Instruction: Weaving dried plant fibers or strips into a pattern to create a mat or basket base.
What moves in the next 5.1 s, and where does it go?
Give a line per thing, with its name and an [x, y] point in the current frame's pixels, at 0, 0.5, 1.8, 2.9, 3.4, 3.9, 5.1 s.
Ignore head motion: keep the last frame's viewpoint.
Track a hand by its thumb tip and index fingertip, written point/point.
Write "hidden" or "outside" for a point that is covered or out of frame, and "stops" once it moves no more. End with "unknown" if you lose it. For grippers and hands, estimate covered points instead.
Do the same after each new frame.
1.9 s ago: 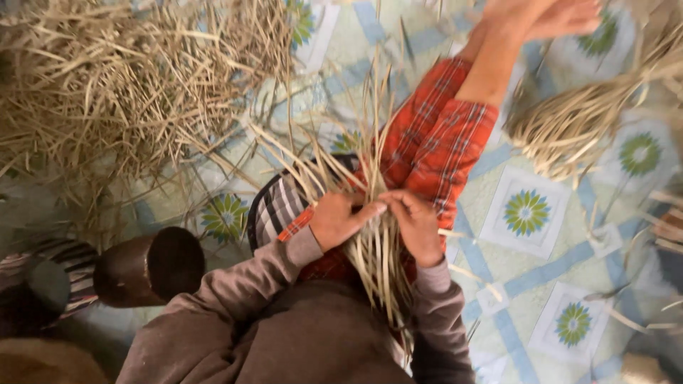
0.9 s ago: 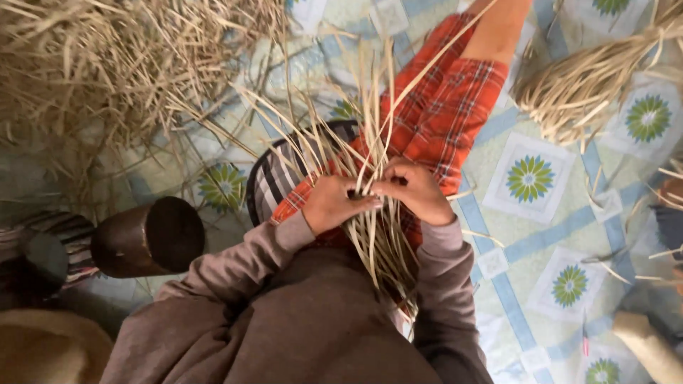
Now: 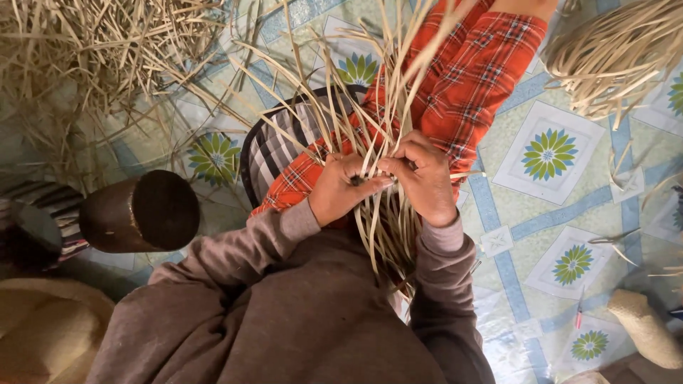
left hand: [389, 180]/[379, 180] [384, 178]/[377, 181] [394, 170]/[382, 173] [397, 172]/[374, 178] [402, 169]/[375, 178] [409, 171]/[383, 182] [373, 173]/[371, 155]
right hand: [379, 162]/[394, 167] [407, 157]/[404, 158] [388, 157]/[396, 160] [410, 171]/[406, 167] [405, 164]/[411, 163] [414, 157]/[417, 148] [338, 253]/[412, 192]

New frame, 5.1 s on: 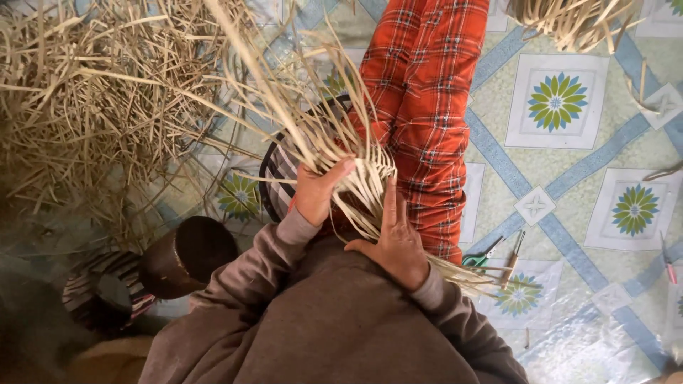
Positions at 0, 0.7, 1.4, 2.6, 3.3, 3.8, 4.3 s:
partly woven bundle of dried strips: [366, 171] [385, 137] [386, 137] [391, 170] stops
left hand: [350, 167]/[344, 151] [395, 116]/[391, 116] [382, 151]/[388, 133] [364, 142]/[365, 140] [344, 97]/[358, 96] [369, 162]/[365, 162] [370, 154]/[368, 157]
right hand: [338, 251]/[394, 175] [388, 182]/[415, 137] [391, 175]/[423, 132] [409, 161]/[391, 205] [405, 161]/[381, 191] [411, 159]/[388, 188] [409, 161]/[386, 188]

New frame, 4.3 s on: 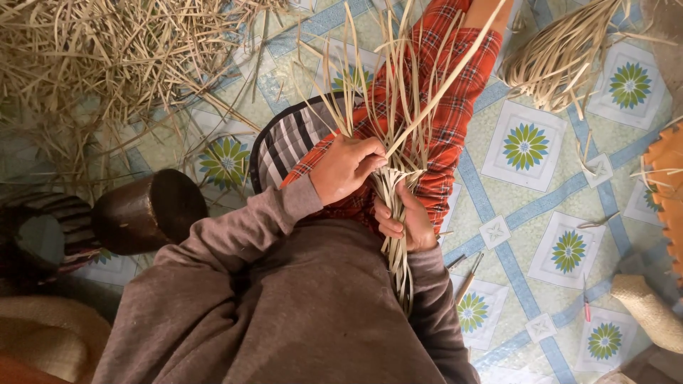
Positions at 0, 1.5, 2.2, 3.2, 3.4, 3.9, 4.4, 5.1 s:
partly woven bundle of dried strips: [396, 176] [398, 169] [398, 162] [403, 173] [404, 174] [403, 175] [408, 161] [404, 158]
left hand: [387, 159]/[384, 161] [389, 163]/[365, 115] [386, 93]/[354, 66] [369, 111]/[353, 100] [383, 167]/[383, 163] [386, 168]/[384, 165] [385, 163]/[391, 154] [395, 150]/[390, 138]
right hand: [406, 178]/[381, 198] [402, 172]/[382, 203] [387, 181]/[379, 189] [417, 168]/[395, 206] [422, 169]/[397, 209] [417, 175]/[390, 202] [392, 178]/[395, 184] [414, 256]/[433, 214]

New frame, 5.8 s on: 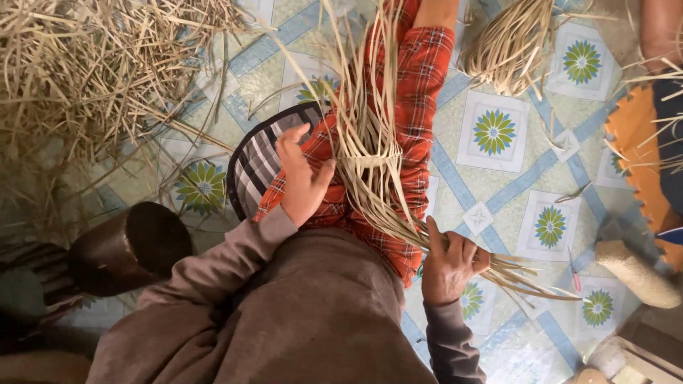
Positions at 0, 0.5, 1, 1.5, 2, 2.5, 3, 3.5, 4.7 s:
partly woven bundle of dried strips: [370, 162] [380, 159] [355, 142] [362, 148] [358, 148] [373, 147] [347, 153] [354, 158] [391, 160]
left hand: [335, 158]/[314, 130] [379, 140]/[367, 144] [334, 115]/[334, 123] [337, 123]/[341, 132] [382, 132]/[350, 142] [312, 108]/[327, 100] [366, 178]/[343, 162] [365, 180]/[339, 153] [370, 184]/[367, 173]
right hand: [456, 236]/[430, 215] [422, 273]/[424, 232] [382, 227]/[411, 158] [349, 215]/[400, 146] [349, 227]/[384, 176] [365, 202]/[394, 177] [326, 221]/[368, 185] [334, 191]/[380, 147] [390, 167]/[375, 168]

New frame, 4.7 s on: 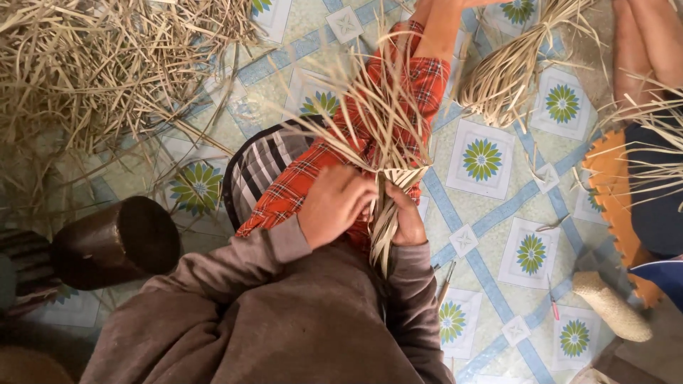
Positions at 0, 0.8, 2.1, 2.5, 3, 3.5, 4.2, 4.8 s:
partly woven bundle of dried strips: [395, 176] [386, 178] [383, 176] [382, 176] [382, 177] [380, 178] stops
left hand: [376, 196]/[374, 185] [361, 158]/[360, 163] [363, 167]/[367, 157] [360, 168]/[366, 162] [359, 170]/[367, 164] [365, 170]/[367, 165] [367, 169]/[369, 166] [373, 170]/[372, 168]
right hand: [392, 183]/[377, 184] [368, 197]/[355, 194] [364, 195]/[353, 195] [362, 196]/[352, 198] [362, 196]/[352, 197] [360, 198]/[353, 200] [353, 200]/[346, 203] [348, 200]/[342, 205]

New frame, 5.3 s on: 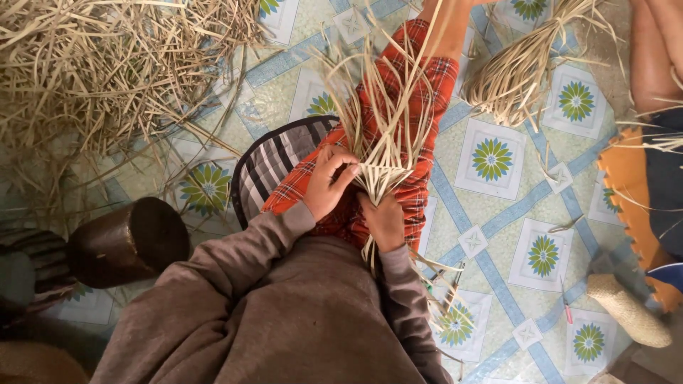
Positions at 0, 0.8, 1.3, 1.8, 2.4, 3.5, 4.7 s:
left hand: [357, 165]/[358, 165] [357, 165]/[357, 165] [354, 162]/[355, 154] [356, 166]/[351, 156] [366, 170]/[356, 150] [378, 168]/[385, 145] [395, 161]/[382, 158]
right hand: [363, 192]/[376, 201] [361, 194]/[369, 205] [356, 195]/[365, 210] [358, 194]/[368, 205] [362, 196]/[369, 205] [362, 200]/[370, 201] [360, 206]/[375, 195]

